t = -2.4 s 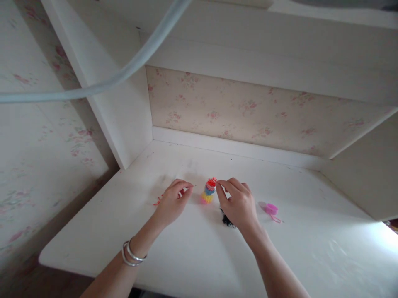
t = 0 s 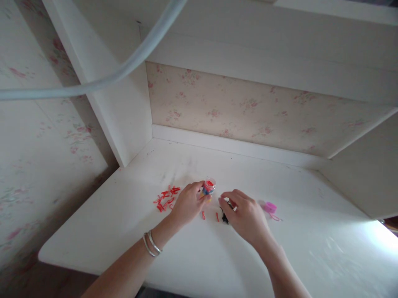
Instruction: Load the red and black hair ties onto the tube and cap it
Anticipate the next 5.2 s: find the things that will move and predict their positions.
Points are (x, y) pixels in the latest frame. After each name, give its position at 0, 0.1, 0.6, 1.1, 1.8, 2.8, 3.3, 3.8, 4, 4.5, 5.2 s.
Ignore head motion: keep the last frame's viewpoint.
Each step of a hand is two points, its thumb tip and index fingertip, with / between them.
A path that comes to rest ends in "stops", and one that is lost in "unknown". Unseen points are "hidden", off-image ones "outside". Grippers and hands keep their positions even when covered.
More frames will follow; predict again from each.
red hair tie: (217, 217) (216, 217) (213, 217) (214, 180) hidden hidden hidden hidden hidden hidden hidden
red hair tie: (203, 215) (203, 215) (203, 215) (204, 217) (205, 217) (219, 184) hidden hidden hidden hidden hidden
red hair tie: hidden hidden hidden hidden hidden hidden hidden (172, 205) (174, 207) (214, 181) hidden
left hand: (209, 196)/(209, 185) (209, 196)/(210, 185) (199, 195)/(200, 183) (202, 218)/(203, 221) (204, 216)/(202, 218) (215, 180)/(214, 185) (190, 181)/(191, 183) (164, 184)/(165, 185) (163, 189)/(163, 192) stops
right hand: (224, 200)/(220, 203) (221, 212)/(220, 217) (220, 218)/(217, 223) (221, 181)/(217, 186) (219, 176)/(216, 181) (232, 221)/(227, 227) (212, 227)/(208, 235) (176, 207)/(175, 211) (179, 208)/(177, 212) (220, 183)/(215, 185) (221, 182)/(216, 184)

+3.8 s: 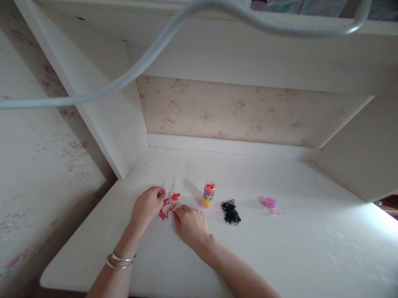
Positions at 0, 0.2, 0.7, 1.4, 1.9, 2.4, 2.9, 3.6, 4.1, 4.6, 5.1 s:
red hair tie: (173, 212) (176, 213) (212, 183) hidden hidden hidden hidden hidden hidden hidden hidden
red hair tie: hidden hidden hidden (166, 199) (174, 193) (214, 182) hidden hidden hidden hidden hidden
left hand: (164, 191)/(166, 192) (163, 197)/(164, 200) (164, 200)/(165, 204) (162, 198)/(164, 201) (174, 193)/(176, 195) (211, 182)/(211, 183) (204, 178)/(204, 180) (169, 206)/(170, 206) (167, 213)/(168, 217) (171, 200)/(174, 203) (173, 200)/(175, 203)
right hand: (177, 213)/(177, 217) (181, 214)/(180, 218) (217, 184)/(213, 186) (218, 184)/(214, 186) (221, 210)/(216, 213) (221, 222)/(214, 224) (221, 222)/(214, 225) (217, 194)/(214, 194) (218, 186)/(216, 188) (215, 182)/(212, 184) (213, 184)/(209, 186)

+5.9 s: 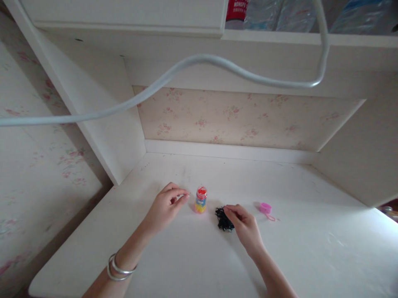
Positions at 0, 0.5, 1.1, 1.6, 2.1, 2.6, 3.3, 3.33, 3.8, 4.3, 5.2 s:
red hair tie: (188, 196) (206, 193) (209, 224) (208, 212) (208, 199) (199, 189) hidden hidden hidden hidden hidden
red hair tie: hidden hidden hidden hidden hidden hidden (169, 213) (173, 210) (201, 189) hidden hidden
left hand: (188, 196)/(189, 195) (205, 190)/(207, 190) (197, 187)/(201, 186) (163, 215)/(165, 218) (158, 224)/(160, 225) (157, 225)/(160, 225) (167, 216)/(169, 215) (170, 214)/(172, 213) (199, 189)/(199, 190) (195, 189)/(197, 190) (150, 228)/(153, 227)
right hand: (226, 209)/(223, 211) (232, 211)/(227, 212) (230, 211)/(225, 213) (213, 227)/(210, 231) (213, 200)/(207, 202) (202, 188)/(197, 191) (225, 203)/(221, 204) (226, 205)/(222, 205) (229, 213)/(224, 212) (230, 213)/(225, 213) (171, 219)/(169, 217)

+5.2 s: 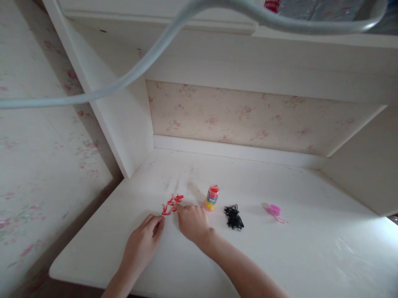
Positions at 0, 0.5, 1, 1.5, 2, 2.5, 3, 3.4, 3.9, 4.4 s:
red hair tie: hidden (181, 203) (216, 194) (214, 188) hidden hidden hidden hidden hidden hidden
left hand: (162, 222)/(164, 221) (162, 222)/(164, 220) (163, 222)/(165, 217) (162, 221)/(165, 216) (163, 221)/(165, 214) (163, 221)/(165, 214) (163, 220)/(165, 215) (163, 218)/(164, 214) (163, 214)/(165, 213) (165, 211)/(168, 211)
right hand: (183, 214)/(179, 212) (186, 213)/(185, 215) (220, 198)/(216, 202) (220, 189)/(216, 190) (217, 197)/(214, 188) (222, 203)/(213, 193) (225, 198)/(214, 195) (227, 195)/(215, 189) (228, 191)/(218, 190) (231, 203)/(223, 203)

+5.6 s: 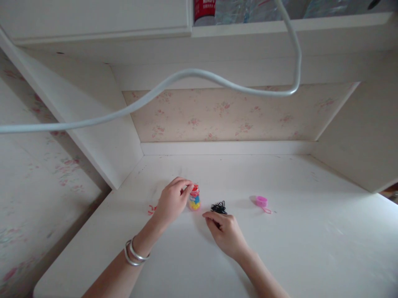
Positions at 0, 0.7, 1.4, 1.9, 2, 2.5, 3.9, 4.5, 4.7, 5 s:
red hair tie: hidden hidden hidden (155, 222) (155, 219) (174, 204) hidden hidden hidden hidden
red hair tie: hidden hidden hidden hidden hidden hidden hidden (150, 208) (150, 209) (159, 203)
left hand: (192, 185)/(194, 186) (196, 197)/(196, 188) (167, 202)/(169, 199) (141, 226)/(142, 220) (142, 226)/(143, 219) (143, 228)/(150, 213) (143, 230)/(151, 215) (148, 216)/(152, 214) (148, 213)/(151, 215) (156, 205)/(157, 208)
right hand: (210, 219)/(202, 220) (210, 219)/(201, 221) (203, 227)/(197, 228) (160, 227)/(162, 228) (158, 223)/(161, 226) (175, 206)/(175, 210) (201, 200)/(195, 188) (205, 194)/(196, 187) (210, 198)/(201, 192) (223, 212)/(217, 210)

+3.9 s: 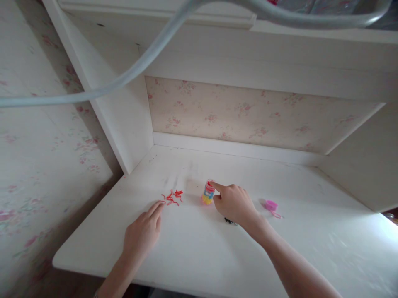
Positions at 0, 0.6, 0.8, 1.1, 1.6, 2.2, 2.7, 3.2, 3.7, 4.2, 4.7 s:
red hair tie: hidden (163, 197) (164, 198) (176, 193) (215, 181) hidden hidden hidden hidden hidden hidden
red hair tie: hidden hidden hidden hidden hidden hidden hidden hidden (176, 203) (175, 204) (210, 180)
left hand: (157, 217)/(164, 203) (161, 204)/(165, 202) (162, 202)/(163, 203) (173, 194)/(174, 198) (212, 180)/(212, 183) (201, 180)/(211, 177) (198, 187)/(212, 184) (188, 182)/(198, 177) (160, 191)/(166, 191) (168, 203)/(168, 205) (167, 200)/(168, 203)
right hand: (219, 196)/(211, 184) (225, 191)/(214, 183) (231, 195)/(220, 188) (239, 210)/(232, 208) (239, 213)/(232, 212) (240, 213)/(232, 213) (236, 214)/(229, 213) (235, 215)/(228, 215) (183, 212)/(181, 212) (179, 207)/(179, 209) (214, 179)/(211, 181)

